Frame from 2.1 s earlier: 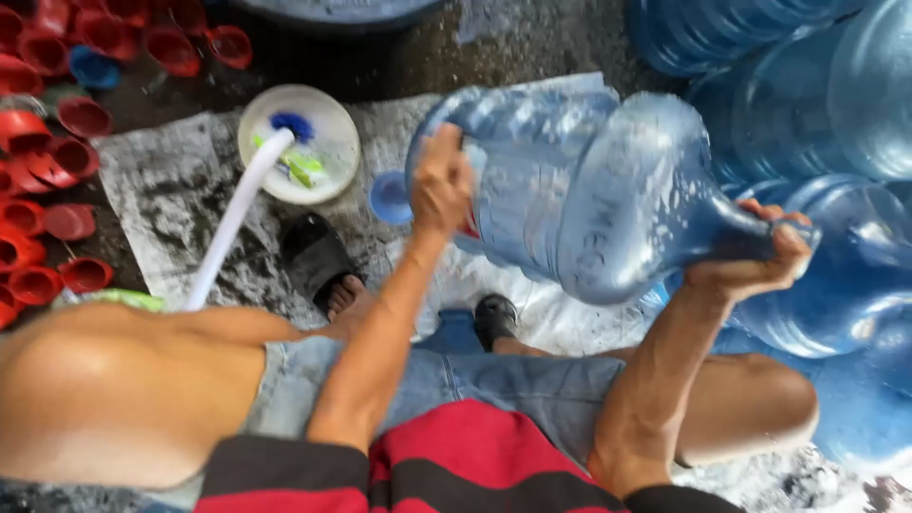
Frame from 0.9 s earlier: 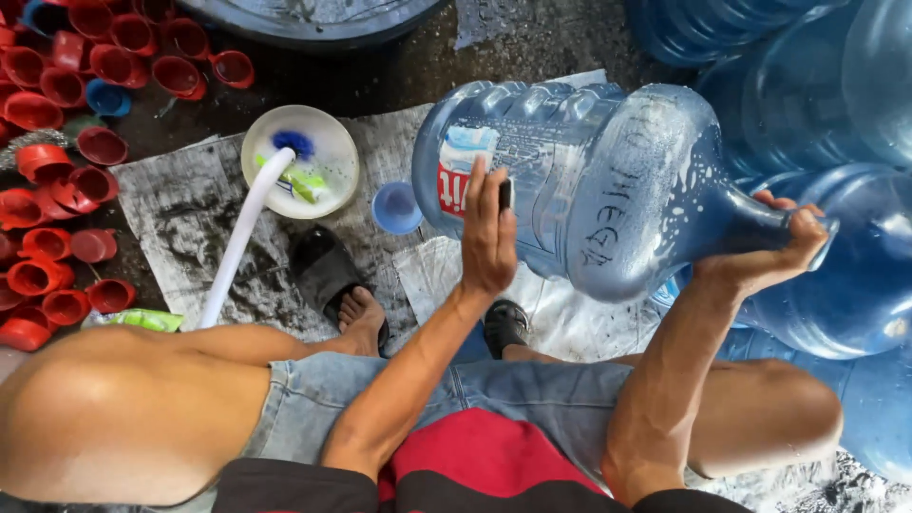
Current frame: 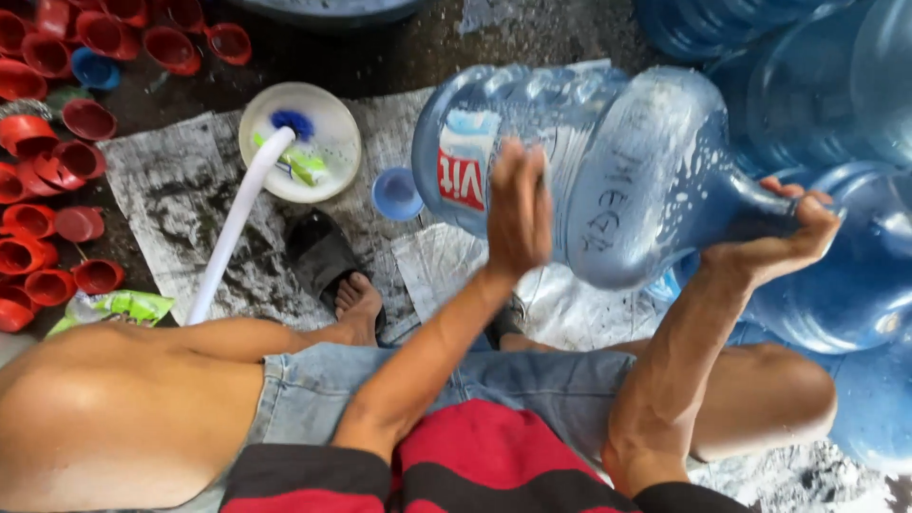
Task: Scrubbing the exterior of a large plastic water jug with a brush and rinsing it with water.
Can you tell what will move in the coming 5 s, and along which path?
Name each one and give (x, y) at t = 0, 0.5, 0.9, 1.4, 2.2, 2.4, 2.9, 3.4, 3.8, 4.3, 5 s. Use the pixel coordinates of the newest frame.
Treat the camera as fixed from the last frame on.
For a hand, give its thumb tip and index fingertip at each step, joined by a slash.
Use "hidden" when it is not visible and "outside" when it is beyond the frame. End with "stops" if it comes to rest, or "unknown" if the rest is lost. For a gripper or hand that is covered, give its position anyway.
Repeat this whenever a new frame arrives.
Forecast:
blue water jug with Vit label: (587, 171) (592, 173) (596, 174) (591, 169) (594, 180) (588, 177) (601, 185) (587, 187) (588, 181) (604, 170) (598, 166)
small dark scrub brush: (539, 178) (447, 153) (490, 160) (567, 185) (577, 164) (458, 125) (582, 164) (499, 107) (503, 96) (616, 72) (565, 191)
left hand: (543, 188)/(531, 148) (451, 156)/(447, 143) (494, 157)/(495, 144) (582, 205)/(583, 176) (589, 167)/(584, 153) (463, 128)/(463, 121) (598, 174)/(596, 147) (505, 114)/(508, 99) (508, 98)/(510, 86) (626, 79)/(628, 57) (578, 200)/(569, 174)
right hand: (807, 206)/(805, 208) (814, 211)/(797, 218) (816, 207)/(799, 213) (810, 206)/(801, 216) (806, 217)/(806, 212) (802, 217)/(802, 209) (806, 221)/(804, 210) (801, 238)/(806, 220) (805, 222)/(804, 208) (814, 199)/(811, 190) (809, 196)/(808, 189)

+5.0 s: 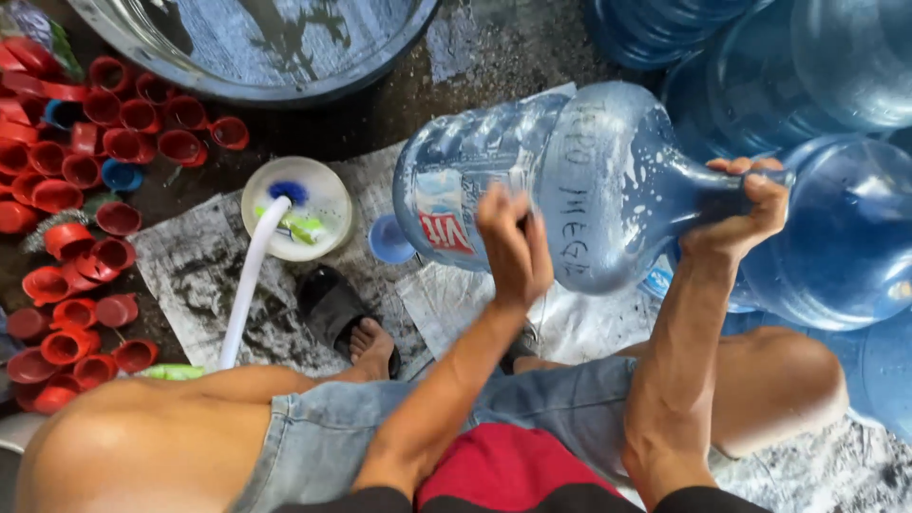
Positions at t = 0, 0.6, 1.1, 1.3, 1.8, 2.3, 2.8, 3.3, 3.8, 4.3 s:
blue water jug with Vit label: (556, 188) (556, 190) (569, 188) (581, 196) (590, 185) (592, 186) (595, 200) (570, 213) (559, 196) (566, 187)
small dark scrub brush: (522, 217) (513, 129) (500, 247) (422, 228) (329, 196) (316, 199) (323, 213) (449, 217) (499, 137) (507, 108)
left hand: (535, 222)/(523, 201) (527, 132)/(521, 106) (507, 244)/(487, 215) (422, 204)/(402, 188) (347, 208)/(317, 188) (325, 213)/(306, 195) (328, 220)/(310, 207) (449, 218)/(434, 171) (517, 148)/(501, 96) (521, 111)/(497, 64)
right hand: (753, 184)/(752, 177) (752, 185)/(744, 183) (773, 184)/(766, 185) (790, 192)/(782, 192) (794, 126)/(796, 138) (797, 126)/(796, 133) (779, 175)/(788, 156) (759, 152)/(758, 161) (724, 138)/(743, 125) (732, 132)/(745, 133)

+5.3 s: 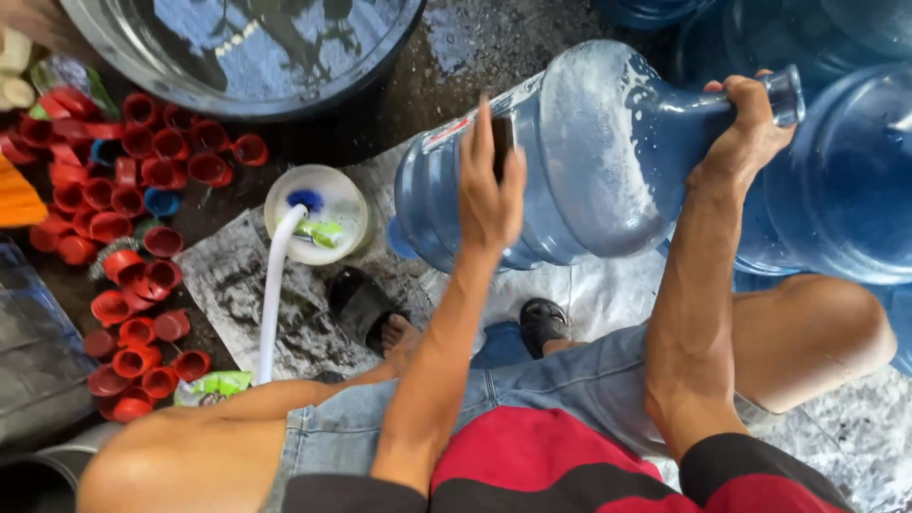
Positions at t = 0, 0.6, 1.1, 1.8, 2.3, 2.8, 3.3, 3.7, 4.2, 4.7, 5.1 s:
blue water jug with Vit label: (559, 164) (561, 158) (549, 160) (546, 175) (540, 184) (549, 181) (552, 180) (552, 182) (541, 183) (550, 180) (562, 163)
small dark scrub brush: (500, 145) (532, 199) (537, 213) (512, 69) (491, 96) (475, 100) (474, 119) (495, 232) (464, 120) (492, 121) (506, 181)
left hand: (515, 148)/(484, 98) (545, 217)/(522, 174) (552, 228)/(523, 190) (529, 80)/(512, 45) (504, 103)/(491, 81) (487, 103)/(474, 86) (486, 126)/(466, 98) (510, 239)/(476, 206) (466, 130)/(458, 95) (499, 131)/(485, 97) (520, 186)/(489, 149)
right hand: (737, 81)/(754, 82) (741, 94)/(759, 95) (736, 99)/(749, 104) (727, 106)/(748, 92) (725, 117)/(741, 110) (734, 123)/(756, 104) (741, 121)/(762, 109) (743, 120)/(748, 136) (743, 139)/(760, 109) (767, 108)/(753, 117) (771, 115)/(763, 121)

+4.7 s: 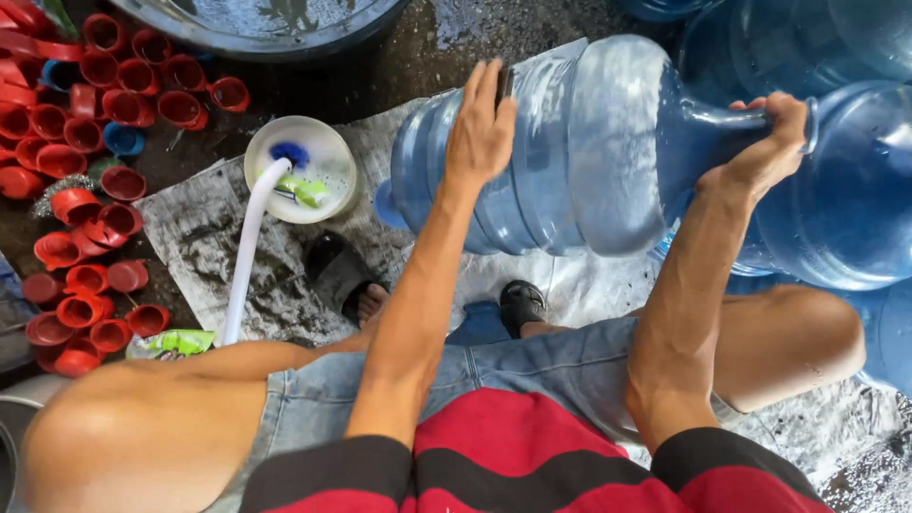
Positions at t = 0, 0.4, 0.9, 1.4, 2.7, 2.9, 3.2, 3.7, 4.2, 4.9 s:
blue water jug with Vit label: (556, 154) (569, 138) (556, 145) (559, 137) (554, 162) (552, 154) (548, 127) (549, 148) (554, 133) (547, 130)
small dark scrub brush: (503, 86) (513, 148) (558, 128) (555, 173) (534, 48) (536, 145) (508, 183) (530, 125) (556, 63) (522, 182)
left hand: (510, 96)/(497, 60) (526, 156)/(499, 113) (571, 143)/(562, 93) (566, 178)/(549, 137) (541, 71)/(535, 29) (552, 162)/(525, 112) (517, 196)/(494, 149) (551, 141)/(530, 94) (573, 77)/(563, 21) (534, 191)/(521, 146)
right hand: (780, 98)/(764, 107) (780, 107)/(771, 112) (768, 115)/(748, 129) (774, 110)/(762, 115) (757, 118)/(758, 113) (760, 96)/(760, 98) (742, 119)/(748, 93) (774, 92)/(772, 100) (767, 97)/(749, 119) (758, 106)/(743, 112)

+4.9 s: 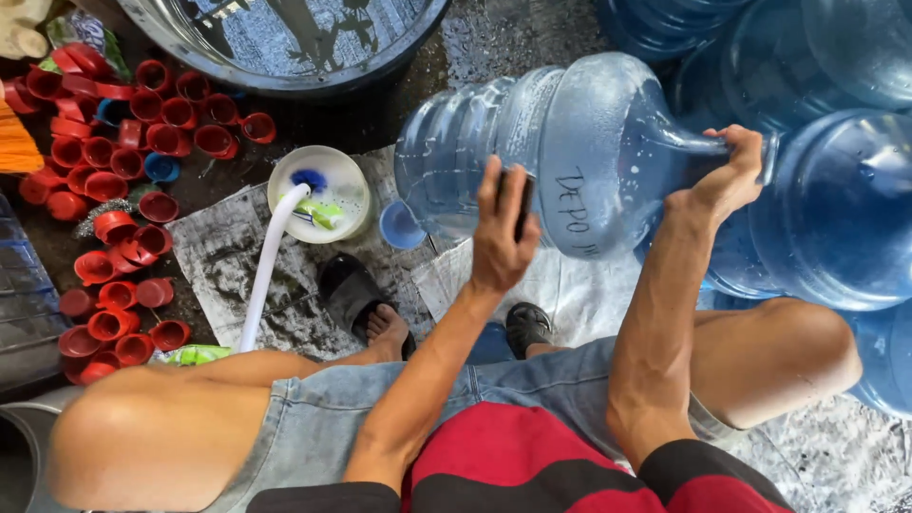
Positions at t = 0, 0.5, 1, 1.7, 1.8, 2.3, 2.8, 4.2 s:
blue water jug with Vit label: (542, 157) (549, 170) (554, 166) (546, 179) (537, 193) (556, 173) (544, 184) (508, 151)
small dark scrub brush: (517, 202) (533, 216) (529, 230) (490, 183) (490, 189) (491, 217) (444, 171) (343, 195)
left hand: (529, 212)/(516, 169) (546, 224)/(543, 193) (546, 235)/(527, 202) (507, 196)/(485, 156) (506, 113)/(495, 88) (505, 225)/(487, 193) (442, 176)/(437, 151) (357, 201)/(342, 194)
right hand: (732, 134)/(719, 140) (739, 154)/(732, 163) (747, 166)/(737, 169) (733, 182)/(729, 175) (728, 189)/(731, 176) (735, 185)/(735, 192) (639, 30)/(646, 25) (519, 185)/(576, 170)

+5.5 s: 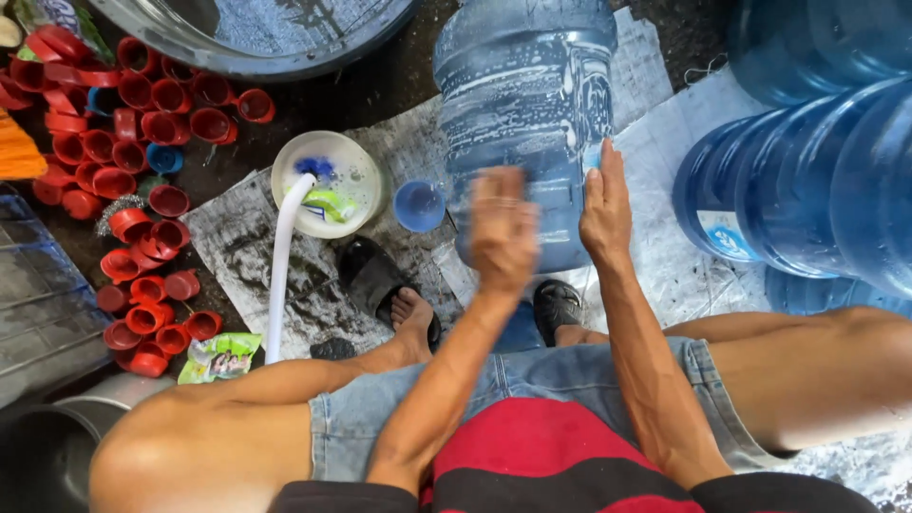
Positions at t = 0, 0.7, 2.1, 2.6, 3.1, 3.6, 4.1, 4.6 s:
blue water jug with Vit label: (527, 125) (528, 131) (565, 132) (566, 132) (571, 136) (555, 124) (563, 129) (561, 122)
small dark scrub brush: (506, 192) (532, 225) (464, 193) (448, 190) (499, 170) (535, 158) (519, 158) (483, 140)
left hand: (530, 205)/(518, 167) (535, 246)/(540, 207) (499, 205)/(456, 180) (463, 191)/(435, 182) (537, 185)/(480, 142) (578, 184)/(522, 129) (557, 176)/(505, 133) (528, 146)/(462, 127)
right hand: (593, 173)/(606, 140) (600, 169)/(611, 139) (591, 179)/(627, 186) (598, 183)/(628, 186) (597, 176)/(629, 176) (588, 177)/(631, 178) (618, 188)/(631, 181) (613, 180)/(628, 176)

